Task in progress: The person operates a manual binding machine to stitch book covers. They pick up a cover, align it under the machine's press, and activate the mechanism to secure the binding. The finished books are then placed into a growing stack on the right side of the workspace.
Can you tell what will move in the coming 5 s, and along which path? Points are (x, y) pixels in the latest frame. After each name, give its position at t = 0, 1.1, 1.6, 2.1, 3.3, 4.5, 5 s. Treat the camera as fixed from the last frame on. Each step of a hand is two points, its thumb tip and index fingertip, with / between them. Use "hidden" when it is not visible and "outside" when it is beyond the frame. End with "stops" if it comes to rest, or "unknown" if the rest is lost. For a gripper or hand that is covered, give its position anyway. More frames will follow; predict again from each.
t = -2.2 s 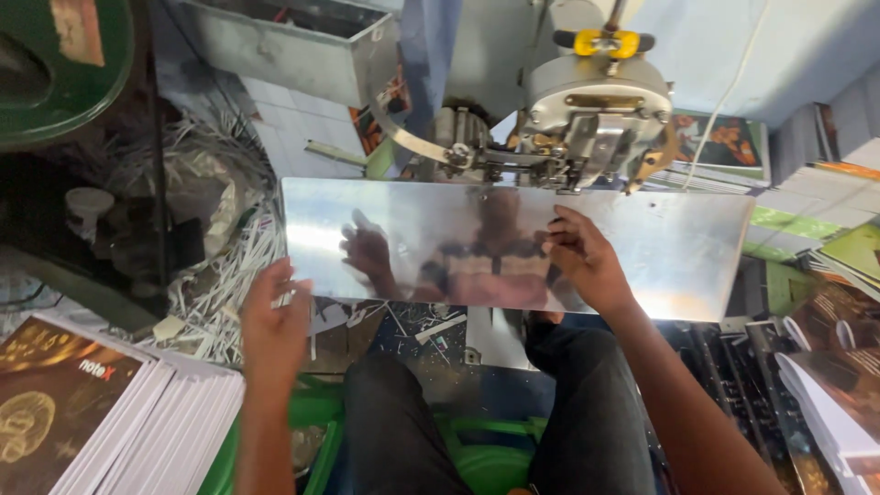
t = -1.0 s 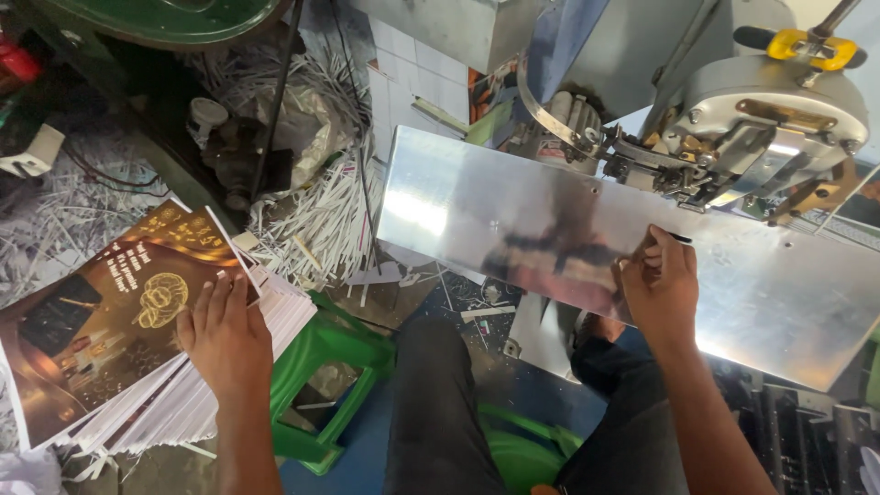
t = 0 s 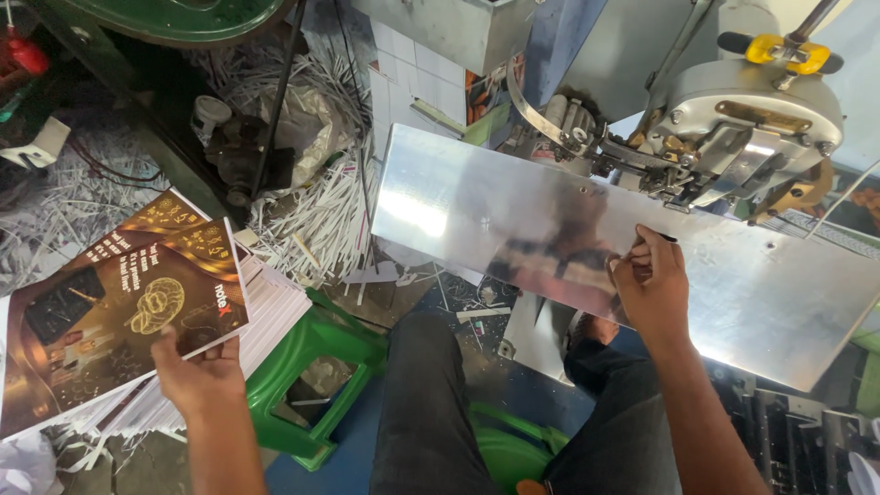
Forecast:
brown noteX notebook: (121, 330) (290, 233) (433, 192) (506, 209) (518, 215) (423, 188) (403, 156)
left hand: (170, 333)/(177, 325) (294, 284)/(285, 255) (340, 246)/(336, 223) (376, 197)/(400, 180) (395, 185)/(381, 173) (329, 248)/(324, 227) (297, 201)/(301, 196)
right hand: (617, 259)/(638, 228) (625, 263)/(641, 233) (559, 272)/(579, 218) (540, 263)/(549, 211) (569, 271)/(561, 261) (519, 302)/(511, 273) (499, 276)/(489, 265)

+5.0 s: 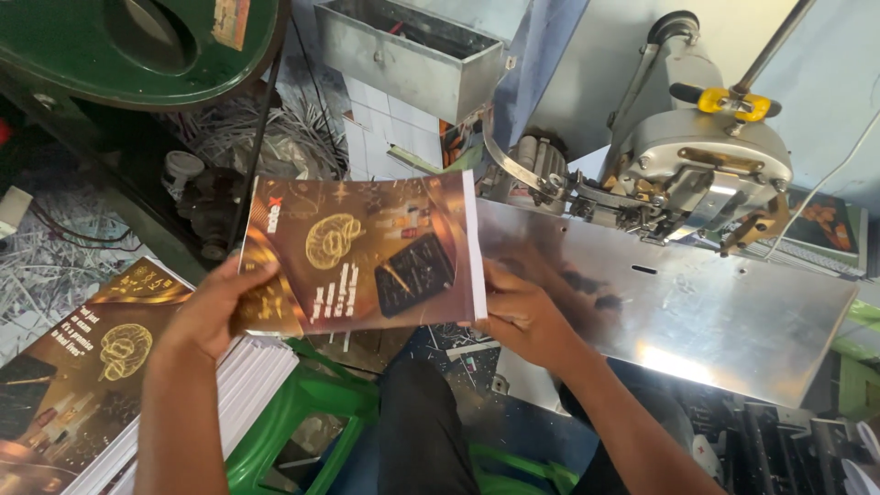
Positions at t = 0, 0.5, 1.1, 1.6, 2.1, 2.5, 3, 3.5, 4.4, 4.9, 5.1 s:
brown noteX notebook: (360, 254) (397, 214) (437, 250) (437, 252) (441, 251) (453, 255) (508, 276) (551, 298) (582, 296) stops
left hand: (270, 263)/(274, 255) (256, 162)/(302, 176) (370, 189)/(363, 181) (372, 198)/(364, 187) (373, 199)/(365, 184) (385, 200)/(373, 197) (439, 217)/(421, 217) (483, 234)/(464, 232) (513, 237)/(495, 235) stops
right hand: (473, 324)/(463, 315) (485, 251)/(474, 242) (516, 220)/(510, 218) (517, 220)/(512, 220) (519, 221)/(519, 230) (534, 232)/(534, 243) (601, 251)/(601, 269) (654, 274)/(654, 285) (686, 282)/(693, 247) stops

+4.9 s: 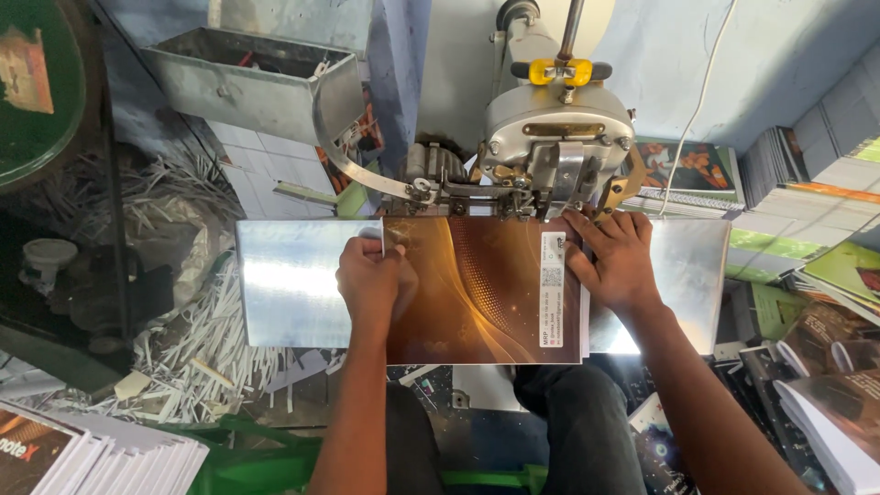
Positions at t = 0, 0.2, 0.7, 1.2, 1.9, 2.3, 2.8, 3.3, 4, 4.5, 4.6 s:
brown noteX notebook: (484, 290) (482, 292) (494, 290) (533, 289) (543, 288) (567, 288) (597, 292) (604, 292) (605, 292) (632, 291) (651, 289)
left hand: (397, 248)/(381, 249) (399, 249)/(380, 249) (408, 251)/(403, 228) (451, 250)/(447, 226) (459, 250)/(455, 229) (483, 248)/(479, 227) (516, 259)/(512, 229) (523, 262)/(518, 232) (524, 265)/(518, 232) (550, 288)/(547, 248) (568, 298)/(562, 266)
right hand: (568, 249)/(569, 214) (570, 250)/(572, 213) (576, 249)/(578, 212) (621, 248)/(623, 211) (632, 250)/(632, 211) (593, 241)/(600, 218) (580, 242)/(579, 210) (589, 240)/(590, 211) (593, 245)/(596, 222) (647, 264)/(640, 201) (663, 261)/(659, 195)

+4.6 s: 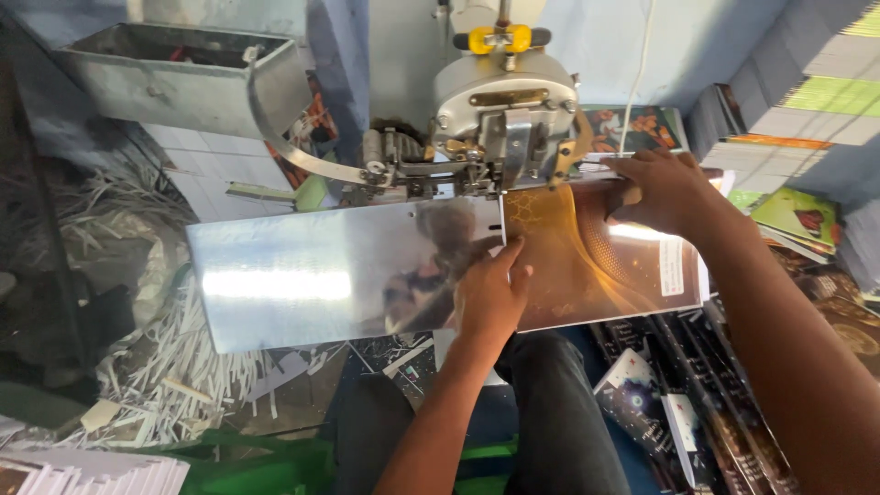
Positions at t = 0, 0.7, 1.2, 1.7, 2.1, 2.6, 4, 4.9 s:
brown noteX notebook: (605, 252) (726, 216) (709, 212) (669, 270) (680, 276) (818, 270) (812, 319) (812, 319)
left hand: (528, 269)/(519, 239) (696, 191)/(687, 237) (642, 203)/(658, 211) (620, 208)/(630, 211) (635, 206)/(646, 207) (609, 253)/(607, 243) (608, 260)/(609, 251) (450, 274)/(451, 255)
right hand: (613, 223)/(602, 160) (753, 220)/(739, 201) (716, 297)/(757, 236) (760, 339)/(735, 334) (748, 360)/(725, 356) (840, 349)/(845, 352) outside (585, 250)/(604, 211)

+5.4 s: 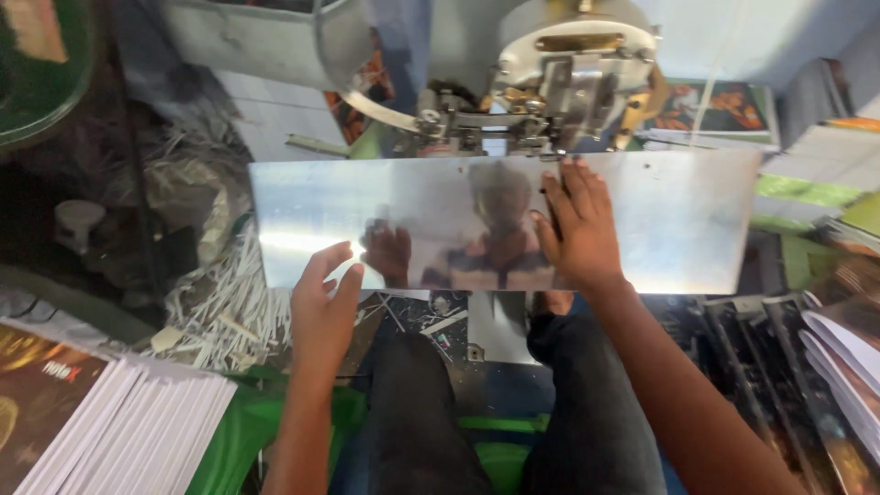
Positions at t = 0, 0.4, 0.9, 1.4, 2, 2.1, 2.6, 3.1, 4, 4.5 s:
brown noteX notebook: (38, 399) (38, 399) (38, 399) outside (0, 417) outside (1, 421) (17, 429) (124, 290) (254, 296)
left hand: (357, 267)/(348, 246) (197, 338)/(164, 309) (156, 387)/(101, 377) (110, 411)/(100, 407) (62, 407)/(109, 403) (61, 407)/(103, 402) (52, 425)/(75, 408) (57, 434)/(71, 412) (188, 351)/(196, 327) (258, 334)/(268, 324)

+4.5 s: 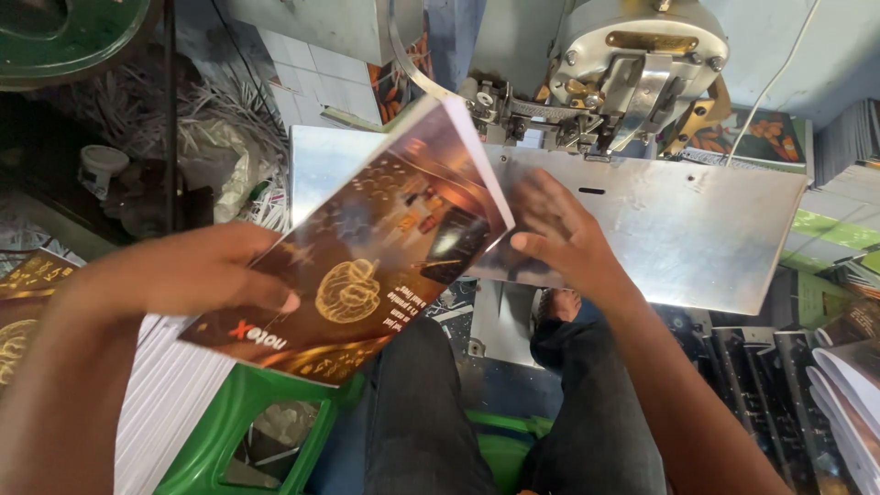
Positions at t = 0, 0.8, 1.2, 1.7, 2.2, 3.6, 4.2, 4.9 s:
brown noteX notebook: (364, 254) (453, 237) (475, 238) (476, 232) (443, 248) (289, 202) (329, 190) (390, 211)
left hand: (296, 302)/(302, 294) (377, 199)/(380, 156) (393, 198)/(394, 172) (366, 246)/(370, 227) (362, 285)/(359, 264) (173, 213)/(189, 205) (201, 136)/(212, 134) (311, 149)/(302, 149)
right hand: (520, 239)/(535, 173) (537, 267)/(530, 248) (555, 263)/(548, 242) (568, 269)/(559, 249) (531, 268)/(530, 244) (408, 284)/(400, 276) (426, 174)/(417, 178) (481, 162)/(492, 187)

